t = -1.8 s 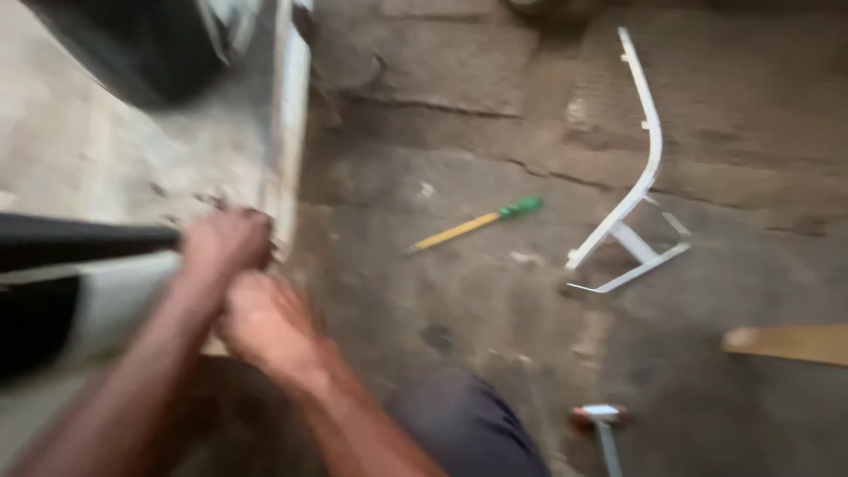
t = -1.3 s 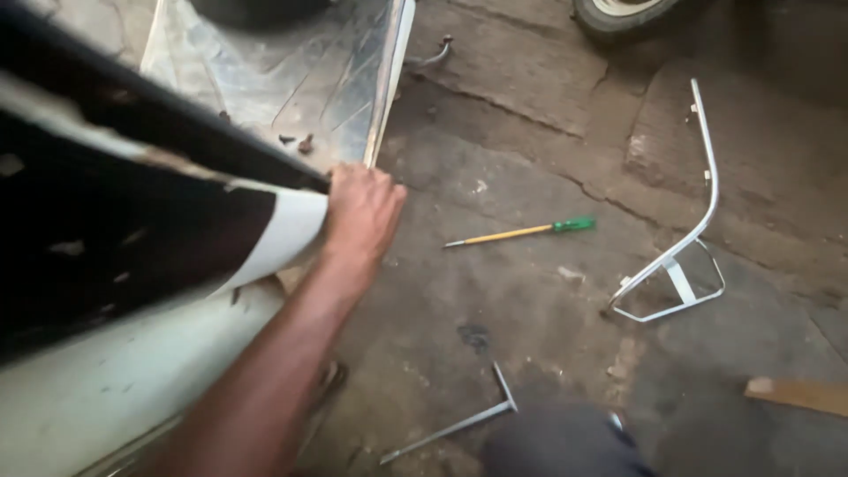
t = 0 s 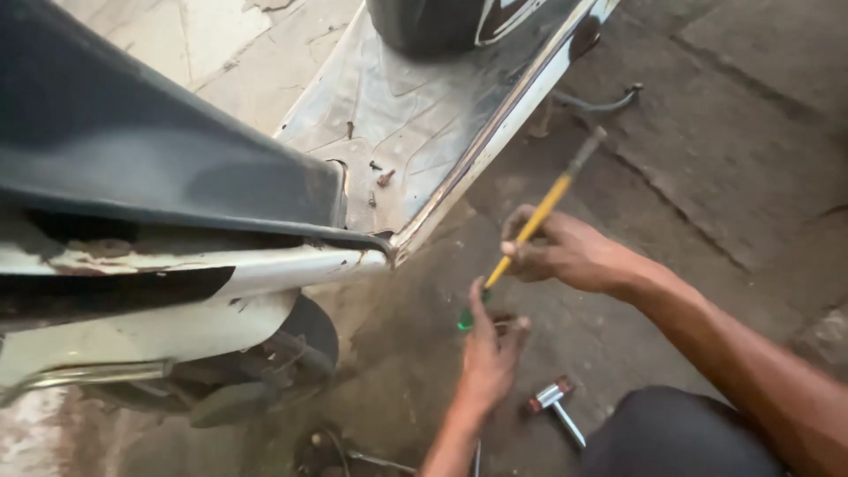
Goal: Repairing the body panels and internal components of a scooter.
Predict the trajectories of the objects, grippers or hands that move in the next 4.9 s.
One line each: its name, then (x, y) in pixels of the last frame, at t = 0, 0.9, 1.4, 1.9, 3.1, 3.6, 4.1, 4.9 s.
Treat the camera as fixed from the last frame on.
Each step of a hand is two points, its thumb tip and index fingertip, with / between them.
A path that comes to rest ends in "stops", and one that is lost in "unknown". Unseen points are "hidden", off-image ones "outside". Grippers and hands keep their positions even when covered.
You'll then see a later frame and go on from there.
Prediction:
yellow screwdriver shaft: (543, 212) (475, 309) (465, 322) (451, 172) (455, 147) (529, 350) (479, 356) (479, 356)
green screwdriver handle: (470, 315) (439, 397) stops
red-tipped mallet: (567, 423) (567, 423) (567, 423) (567, 423) (567, 423) (567, 423) (567, 351) (566, 170)
white and black front body panel: (186, 281) (181, 267) (195, 279) (200, 292) (219, 279) (230, 283) (194, 291) (190, 289)
left hand: (517, 324)/(492, 302) (349, 242)/(290, 271) (359, 248)/(294, 278) (360, 251)/(318, 256) (387, 233)/(304, 280) (388, 230)/(314, 269) (371, 229)/(298, 270) (326, 234)/(238, 282)
right hand: (510, 251)/(513, 247) (426, 293)/(431, 284) (417, 306)/(423, 289) (429, 184)/(442, 179) (447, 176)/(451, 179) (582, 362)/(592, 358) unknown

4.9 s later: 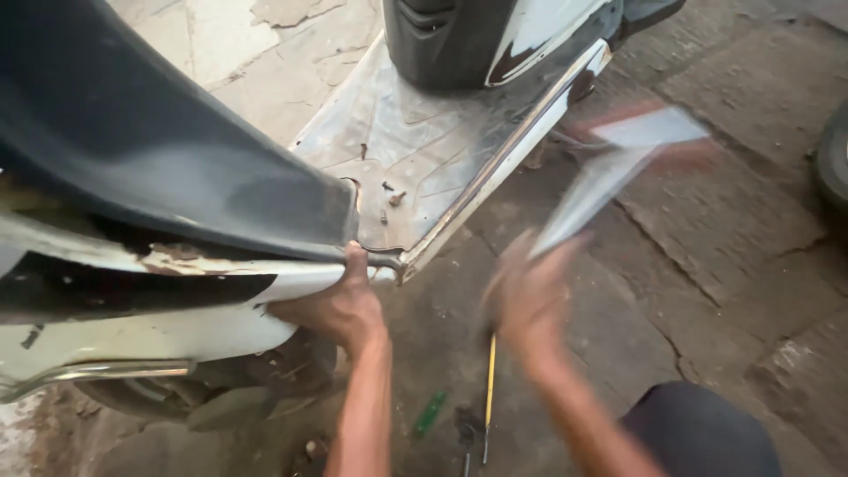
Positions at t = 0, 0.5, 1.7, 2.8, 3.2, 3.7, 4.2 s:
red-tipped mallet: (583, 201) (567, 223) (490, 367) stops
long white side trim panel: (511, 159) (511, 159) (507, 149) (495, 165) (493, 176) (508, 140) (493, 149)
white and black front body panel: (219, 288) (228, 286) (228, 294) (219, 279) (236, 281) (210, 281) (216, 268)
left hand: (354, 243)/(262, 284) (361, 247)/(277, 286) (390, 268)/(341, 269) (352, 282)/(357, 269) (387, 266)/(344, 255) (396, 268)/(331, 271) (357, 283)/(382, 277)
right hand: (517, 236)/(550, 224) (501, 270)/(513, 271) (423, 253)/(419, 230) (405, 264)/(410, 254) (399, 278)/(397, 272) (397, 266)/(396, 256) (359, 205)/(367, 204)

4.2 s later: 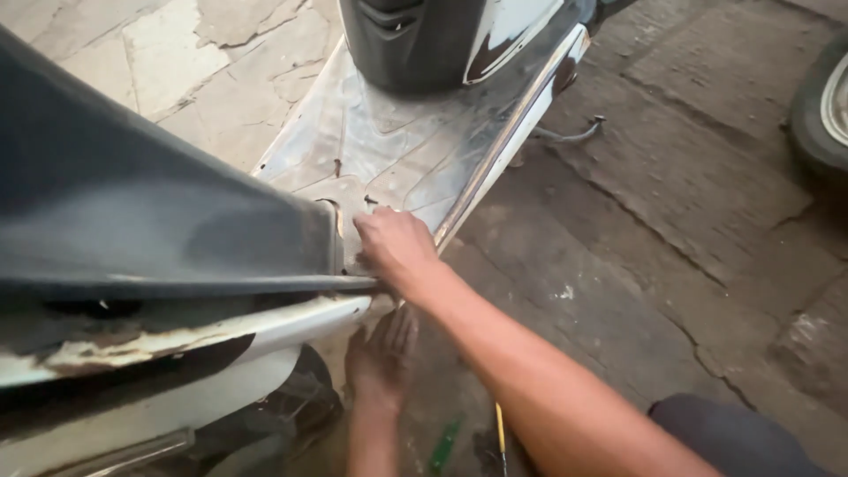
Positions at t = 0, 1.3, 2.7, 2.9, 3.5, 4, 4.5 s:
yellow screwdriver shaft: (500, 424) (500, 424) (500, 424) (500, 424) (500, 424) (500, 424) (490, 382)
red-tipped mallet: (525, 396) (525, 396) (525, 396) (525, 396) (525, 396) (502, 383) (564, 374)
left hand: (367, 322)/(391, 310) (335, 294)/(375, 278) (392, 316)/(409, 304) (390, 318)/(407, 306) (394, 306)/(409, 298) (409, 290)/(408, 287) (407, 291)/(411, 285)
right hand: (365, 239)/(373, 237) (424, 301)/(426, 293) (431, 283)/(415, 308) (429, 286)/(436, 290) (478, 334)/(487, 338) (520, 391)/(522, 382) (513, 374)/(510, 374)

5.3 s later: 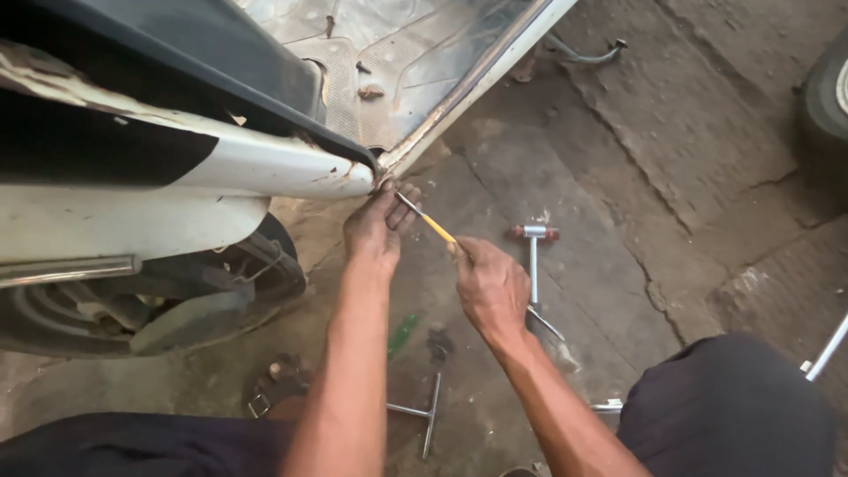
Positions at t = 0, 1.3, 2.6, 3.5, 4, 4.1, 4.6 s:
yellow screwdriver shaft: (470, 257) (455, 259) (459, 254) (436, 268) (437, 291) (452, 303) (470, 298)
green screwdriver handle: (401, 335) (401, 335) (401, 335) (401, 335) (448, 310) (471, 308) (464, 277)
left hand: (388, 188)/(394, 181) (430, 224)/(437, 214) (427, 203)/(436, 203) (397, 232)/(403, 238) (411, 278)/(439, 271) (418, 253)/(456, 248) (429, 242)/(453, 258)
right hand: (453, 249)/(457, 246) (447, 249)/(448, 264) (465, 242)/(470, 261) (442, 250)/(446, 264) (434, 258)/(439, 251) (442, 252)/(444, 247) (467, 285)/(473, 257)

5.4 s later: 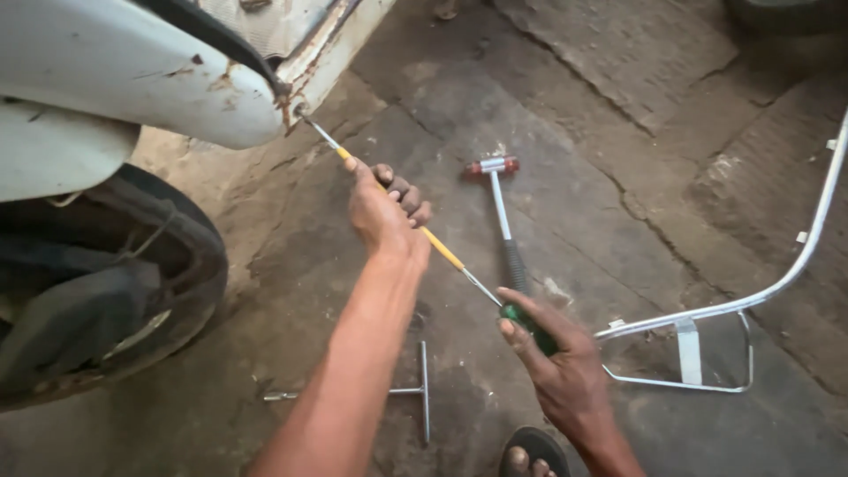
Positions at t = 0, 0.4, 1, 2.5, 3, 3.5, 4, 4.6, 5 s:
yellow screwdriver shaft: (404, 213) (403, 213) (389, 203) (404, 212) (394, 220) (399, 208) (404, 208) (401, 208) (386, 213)
green screwdriver handle: (529, 330) (507, 328) (457, 290) (489, 314) (473, 319) (481, 305) (484, 296) (479, 304) (453, 307)
small metal screw: (301, 111) (301, 111) (298, 110) (311, 110) (308, 114) (312, 108) (312, 114) (303, 123) (285, 122)
left hand: (346, 163)/(381, 179) (341, 160)/(381, 180) (333, 158)/(372, 175) (393, 183)/(415, 193) (384, 183)/(411, 192) (390, 191)/(410, 180) (395, 183)/(400, 186) (396, 182)/(409, 188) (387, 192)/(396, 195)
right hand: (501, 329)/(504, 292) (483, 323)/(489, 284) (446, 280)/(465, 264) (486, 279)/(479, 289) (480, 293)/(480, 309) (476, 289)/(493, 296) (477, 272)/(476, 287) (465, 293)/(490, 276) (439, 300)/(471, 276)

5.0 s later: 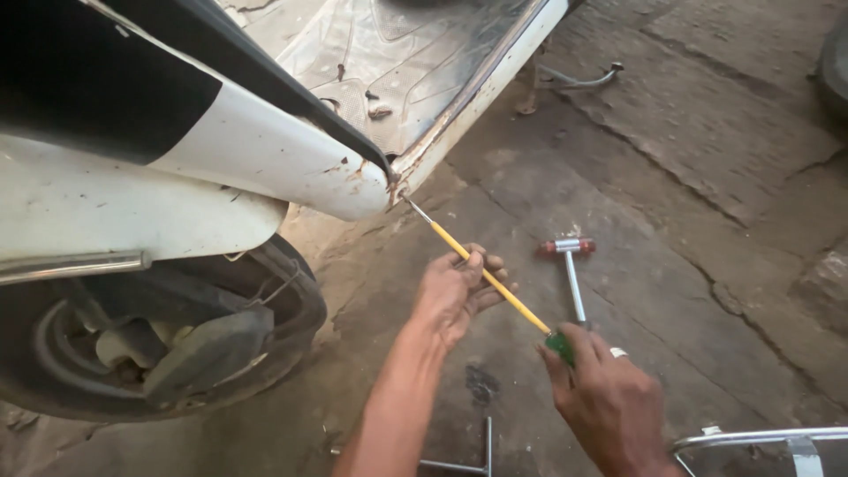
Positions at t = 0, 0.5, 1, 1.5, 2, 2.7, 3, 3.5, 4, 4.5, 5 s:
yellow screwdriver shaft: (484, 272) (497, 269) (487, 273) (482, 269) (482, 269) (487, 266) (478, 276) (484, 273) (479, 280) (489, 273) (501, 283)
green screwdriver handle: (564, 350) (583, 351) (570, 352) (558, 352) (563, 360) (573, 350) (559, 366) (558, 364) (558, 374) (576, 365) (580, 369)
small metal screw: (401, 195) (411, 195) (411, 193) (409, 191) (410, 190) (403, 194) (403, 195) (409, 194) (406, 197) (411, 191) (427, 197)
left hand: (481, 255)/(488, 258) (492, 249)/(492, 255) (490, 262)/(492, 260) (487, 251)/(491, 252) (478, 246)/(492, 245) (490, 250)/(486, 260) (483, 266)/(494, 258) (495, 262)/(488, 265) (492, 276)/(502, 274) (370, 217)/(388, 205) (382, 206)/(406, 179)
right hand: (538, 352)/(566, 334) (560, 347)/(579, 338) (552, 342)/(559, 340) (546, 338)/(560, 331) (559, 331)/(553, 349) (545, 345)/(574, 330) (546, 346)/(560, 347) (541, 348)/(572, 327) (552, 351)/(573, 335) (577, 343)/(573, 369) (569, 365)/(577, 372)

